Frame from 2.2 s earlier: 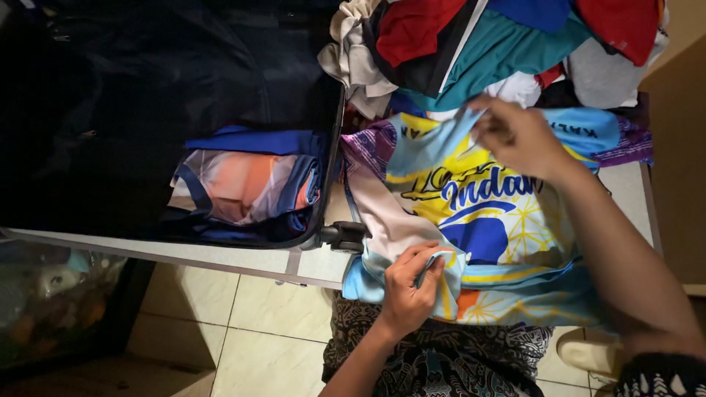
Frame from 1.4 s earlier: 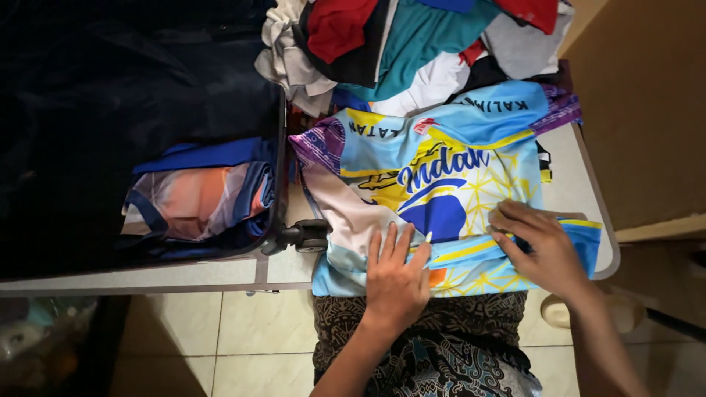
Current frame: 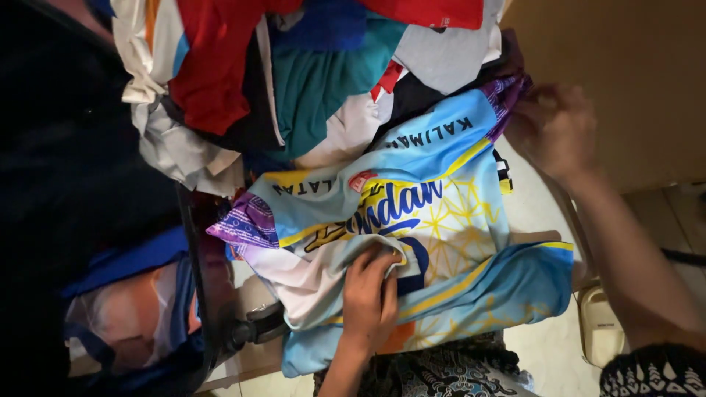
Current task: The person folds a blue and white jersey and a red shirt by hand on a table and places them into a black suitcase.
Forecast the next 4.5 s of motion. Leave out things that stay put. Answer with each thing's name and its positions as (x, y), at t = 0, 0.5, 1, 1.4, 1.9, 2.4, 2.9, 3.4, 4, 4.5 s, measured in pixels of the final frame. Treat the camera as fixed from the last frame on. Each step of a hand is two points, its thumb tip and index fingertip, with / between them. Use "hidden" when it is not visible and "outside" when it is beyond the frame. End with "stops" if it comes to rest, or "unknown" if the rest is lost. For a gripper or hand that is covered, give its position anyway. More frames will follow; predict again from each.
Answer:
light blue and white printed jersey: (397, 226) (397, 240) (390, 244) (386, 248) (384, 247) (376, 250) (365, 246) (369, 245) (373, 241) (372, 249)
left hand: (392, 272)/(396, 258) (378, 285)/(382, 287) (398, 278)/(381, 295) (362, 270)/(356, 288) (341, 275)/(332, 294) (354, 273)/(349, 292) (374, 290)/(361, 310) (395, 293)/(385, 293) (408, 299)/(383, 309) (394, 285)/(385, 295)
right hand: (509, 122)/(514, 112) (523, 142)/(515, 133) (399, 283)/(383, 271) (466, 254)/(452, 231) (559, 201)/(560, 189) (477, 225)/(476, 219) (412, 253)/(405, 233) (421, 263)/(416, 254) stops

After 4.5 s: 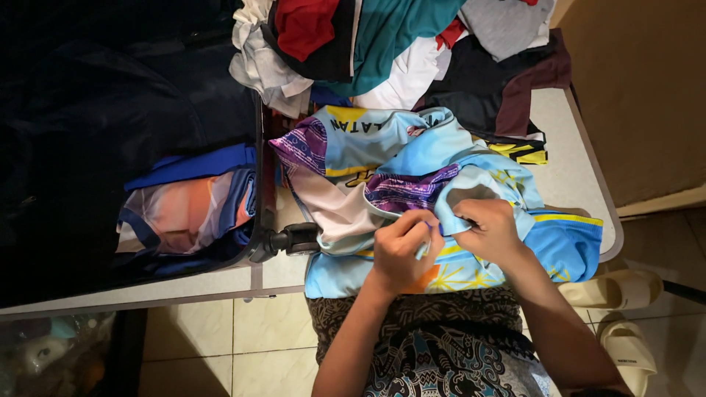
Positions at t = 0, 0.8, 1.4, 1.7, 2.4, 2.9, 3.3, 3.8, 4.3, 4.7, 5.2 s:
left hand: (437, 228)/(428, 233) (409, 215)/(399, 230) (416, 216)/(410, 216) (424, 222)/(423, 210) (434, 245)/(445, 227) (445, 236)/(450, 224) (447, 240)/(446, 230) (440, 237)/(436, 221) (432, 233)/(437, 211) (429, 223)/(431, 212) (417, 221)/(418, 211)
right hand: (457, 223)/(457, 215) (546, 244)/(538, 221) (642, 164)/(655, 156) (497, 197)/(495, 184) (475, 214)/(460, 194) (460, 225)/(452, 205) (463, 225)/(461, 210) (450, 234)/(445, 220) (442, 236)/(442, 221) (437, 240)/(435, 218) (437, 239)/(441, 219)

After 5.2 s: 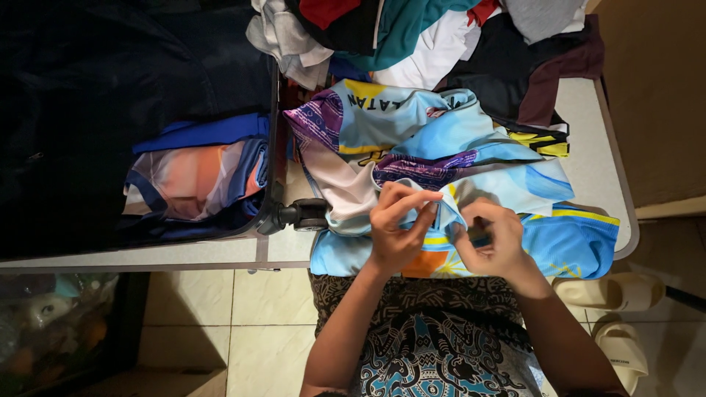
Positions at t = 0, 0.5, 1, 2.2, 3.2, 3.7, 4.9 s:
left hand: (434, 204)/(437, 194) (424, 202)/(426, 189) (420, 204)/(421, 187) (430, 199)/(434, 185) (448, 222)/(431, 167) (446, 215)/(450, 191) (448, 225)/(456, 211)
right hand: (452, 225)/(459, 204) (461, 230)/(459, 224) (449, 235)/(448, 219) (466, 230)/(470, 221) (465, 227)/(465, 218) (462, 236)/(471, 227) (453, 231)/(462, 225)

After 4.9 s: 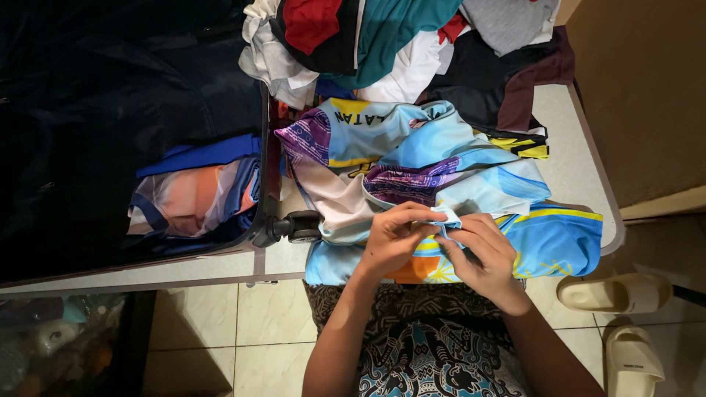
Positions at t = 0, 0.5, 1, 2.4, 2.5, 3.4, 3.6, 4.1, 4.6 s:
left hand: (436, 232)/(442, 218) (429, 235)/(434, 220) (420, 227)/(422, 217) (408, 207)/(410, 196) (408, 207)/(411, 196) (404, 205)/(405, 195) (408, 206)/(405, 190) (470, 265)/(482, 257) (469, 304)/(480, 295)
right hand: (440, 237)/(447, 231) (451, 236)/(454, 229) (451, 241)/(459, 231) (458, 235)/(470, 224) (464, 231)/(483, 212) (469, 234)/(481, 223) (469, 236)/(481, 229) (468, 271)/(480, 236) (500, 292)/(492, 283)

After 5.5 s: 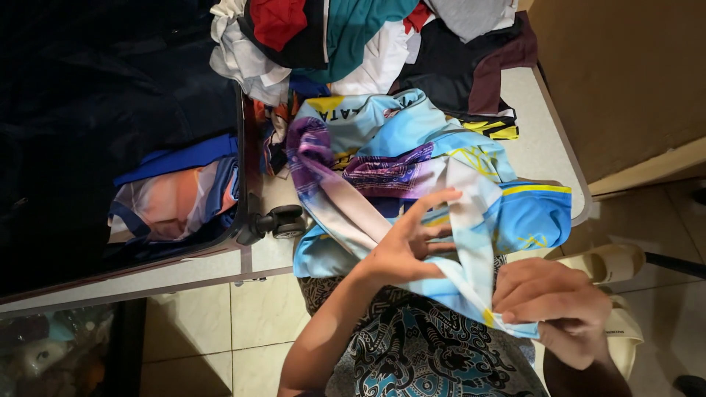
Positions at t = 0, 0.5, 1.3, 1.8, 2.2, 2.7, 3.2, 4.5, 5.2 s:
light blue and white printed jersey: (417, 182) (422, 185) (419, 185) (420, 186) (424, 183) (424, 184) (425, 185) (438, 199) (443, 196)
left hand: (445, 278)/(457, 200) (434, 209)/(450, 199) (459, 229)/(462, 218) (451, 278)/(463, 208) (441, 240)/(445, 193) (434, 227)/(436, 211) (440, 275)/(447, 239) (449, 246)/(501, 221) (454, 202)/(466, 183)
right hand: (530, 329)/(511, 316) (546, 317)/(532, 306) (604, 305)/(582, 283) (603, 278)/(584, 264) (617, 283)/(590, 268) (607, 280)/(588, 265) (602, 260)/(597, 241) outside (665, 349)/(679, 333)

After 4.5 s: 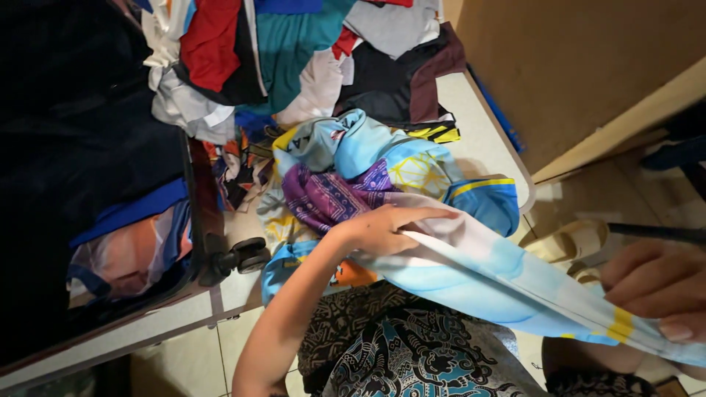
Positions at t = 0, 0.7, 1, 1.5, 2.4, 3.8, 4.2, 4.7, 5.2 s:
light blue and white printed jersey: (392, 204) (398, 200) (391, 190) (392, 198) (378, 194) (370, 203) (385, 211) (398, 203) (369, 179)
left hand: (413, 248)/(457, 215) (412, 203)/(419, 183) (403, 214)/(415, 208) (401, 236)/(408, 238) (343, 228)/(322, 225) (332, 257)/(302, 248) (356, 230)/(345, 194) (329, 162)/(365, 151) (221, 144)/(217, 136)
right hand: (659, 339)/(664, 322) (617, 317)/(627, 298) (614, 280)/(644, 254) (632, 282)/(639, 252) (652, 158)/(621, 148) (606, 87)/(607, 77) (564, 53)/(574, 38) (550, 70)/(553, 72) (556, 67)/(558, 65)

